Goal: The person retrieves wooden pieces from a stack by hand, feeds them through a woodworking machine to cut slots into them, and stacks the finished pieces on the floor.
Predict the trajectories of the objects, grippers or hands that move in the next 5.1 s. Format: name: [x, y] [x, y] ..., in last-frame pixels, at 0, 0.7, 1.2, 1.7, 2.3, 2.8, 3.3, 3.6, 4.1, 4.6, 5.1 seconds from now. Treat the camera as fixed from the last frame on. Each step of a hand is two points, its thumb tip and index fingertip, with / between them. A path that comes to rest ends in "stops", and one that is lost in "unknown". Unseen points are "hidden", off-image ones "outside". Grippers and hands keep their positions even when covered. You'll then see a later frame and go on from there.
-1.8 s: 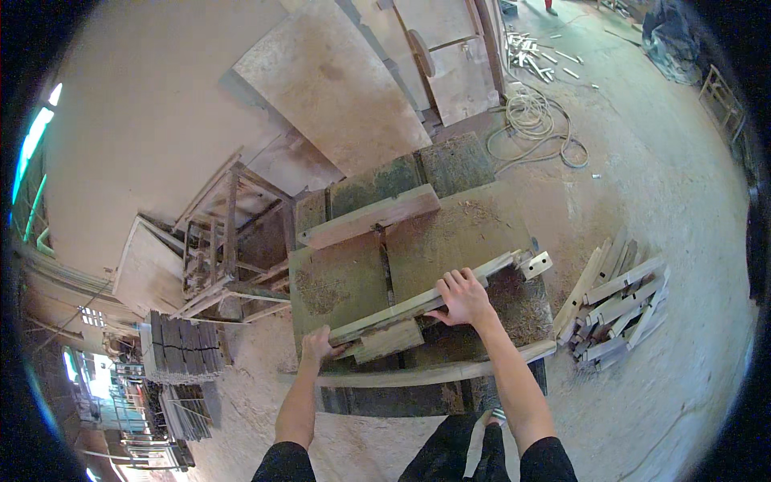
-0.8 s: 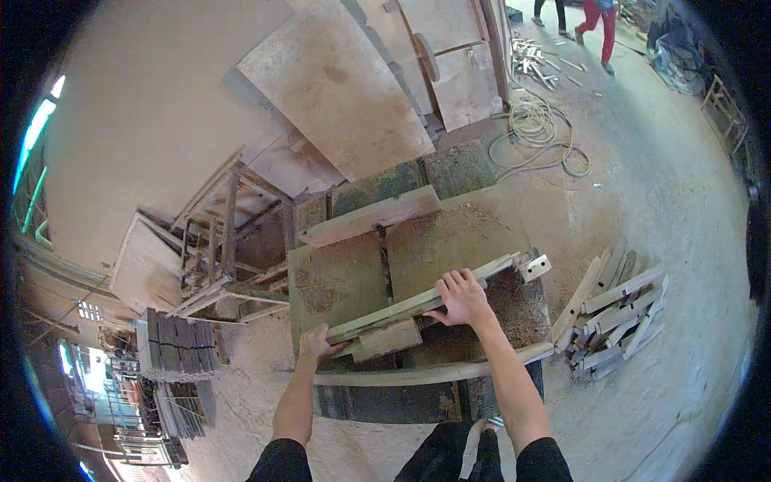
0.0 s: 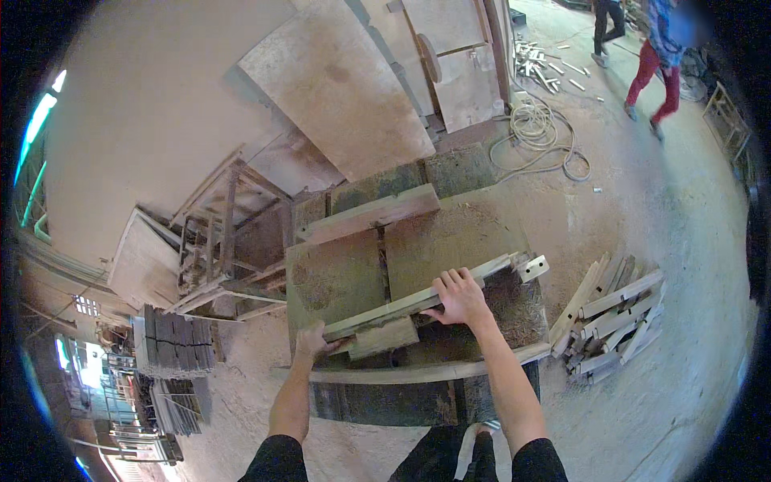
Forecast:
long wooden rail: [413, 302] [413, 301] [413, 299] [416, 294] [417, 287] [416, 286] [415, 291] [415, 322] [420, 376] [419, 383] [411, 383]
wooden sliding saw sled: [407, 283] [408, 283] [407, 281] [408, 277] [413, 272] [409, 273] [408, 276] [402, 308] [408, 353] [420, 362] [408, 362]
left hand: [338, 342]/[320, 325] [342, 341]/[322, 327] [345, 339]/[324, 323] [343, 335]/[322, 320] [346, 330]/[324, 316] [344, 328]/[323, 312] [344, 334]/[323, 318] [348, 360]/[326, 344] [348, 406]/[328, 387] [321, 414]/[306, 402] [303, 412]/[300, 403]
right hand: [425, 312]/[440, 285] [426, 310]/[443, 285] [427, 308]/[443, 283] [424, 305]/[441, 280] [426, 298]/[441, 274] [426, 298]/[441, 273] [424, 303]/[437, 277] [427, 333]/[440, 306] [428, 390]/[442, 366] [431, 399]/[442, 373] [426, 397]/[436, 372]

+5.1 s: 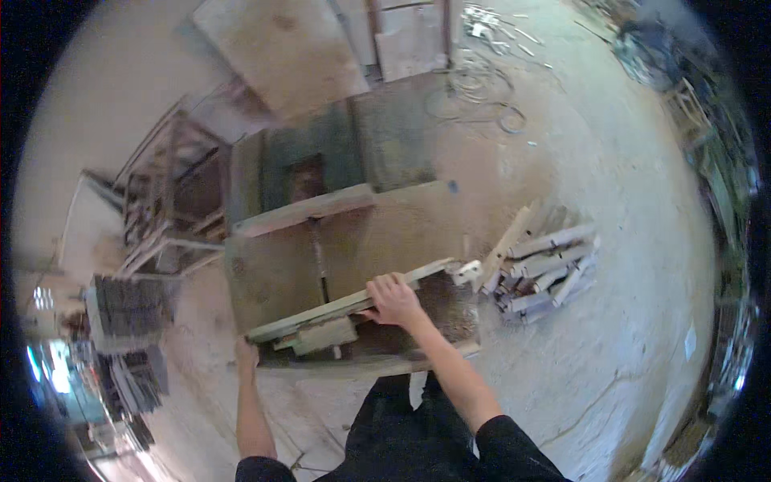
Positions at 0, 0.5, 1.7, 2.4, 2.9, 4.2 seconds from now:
long wooden rail: [349, 302] [334, 295] [386, 323] [592, 306] [567, 298] [562, 297]
wooden sliding saw sled: [345, 280] [317, 278] [348, 237] stops
left hand: [251, 345]/[247, 336] [249, 321]/[254, 329] [243, 387]/[247, 380] [565, 332]/[552, 341] [507, 320]/[498, 316] [554, 303]/[550, 312]
right hand: [363, 310]/[372, 284] [369, 297]/[380, 269] [473, 303]/[469, 259] [565, 324]/[555, 325] [561, 314]/[555, 304] [562, 306]/[552, 298]

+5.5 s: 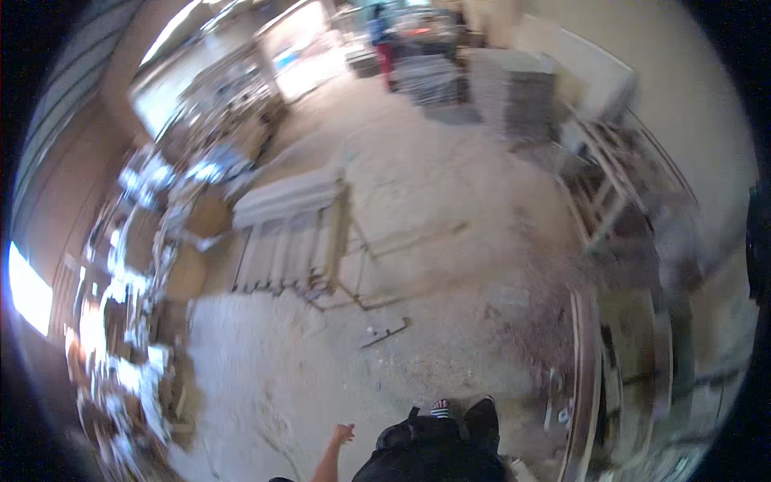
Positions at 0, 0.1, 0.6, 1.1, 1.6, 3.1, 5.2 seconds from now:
long wooden rail: [284, 212] [284, 212] [284, 212] [278, 213] [268, 248] [454, 427] [641, 382]
wooden sliding saw sled: [644, 380] [644, 380] [644, 380] [644, 380] [644, 380] [644, 380] [625, 374]
left hand: [356, 425]/[356, 430] [356, 438]/[361, 444] [365, 421]/[371, 428] [358, 405]/[365, 409] [287, 336]/[294, 342] [388, 412]/[422, 398] [606, 307]/[613, 303]
right hand: [490, 443]/[488, 442] [500, 423]/[505, 423] [394, 247]/[396, 253] [346, 201]/[349, 207] [343, 293]/[345, 295] [388, 427]/[430, 419] [579, 426]/[582, 439]

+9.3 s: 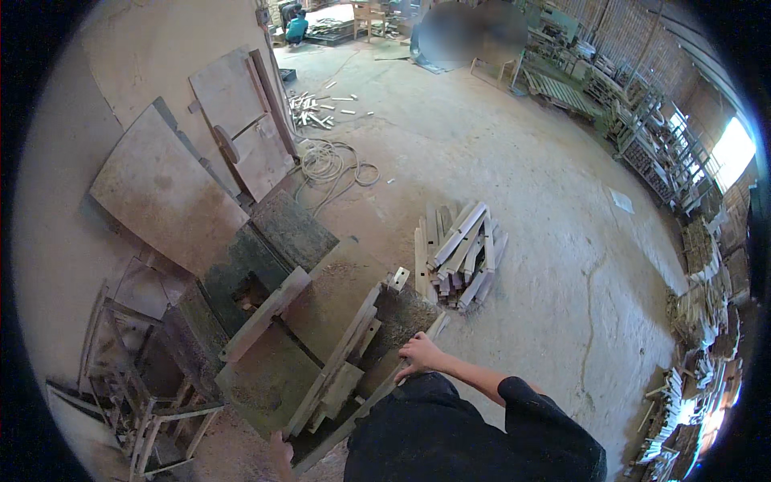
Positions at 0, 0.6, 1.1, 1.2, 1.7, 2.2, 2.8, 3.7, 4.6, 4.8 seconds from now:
long wooden rail: [336, 359] [337, 360] [330, 371] [330, 373] [335, 368] [337, 362] [318, 374] [334, 366] stops
left hand: [286, 441]/[279, 428] [292, 446]/[280, 433] [301, 433]/[283, 435] [302, 430]/[282, 435] [288, 432]/[289, 437] [276, 429]/[289, 434] [271, 448]/[268, 441] [292, 440]/[284, 434] [311, 424]/[288, 426] [309, 425]/[285, 427]
right hand: [399, 380]/[404, 357] [400, 377]/[404, 355] [371, 330]/[359, 303] [372, 329]/[357, 305] [375, 326]/[363, 307] [368, 339]/[356, 315] [363, 335]/[347, 301] [364, 338]/[355, 317] [362, 341]/[356, 319] [361, 343]/[355, 321]

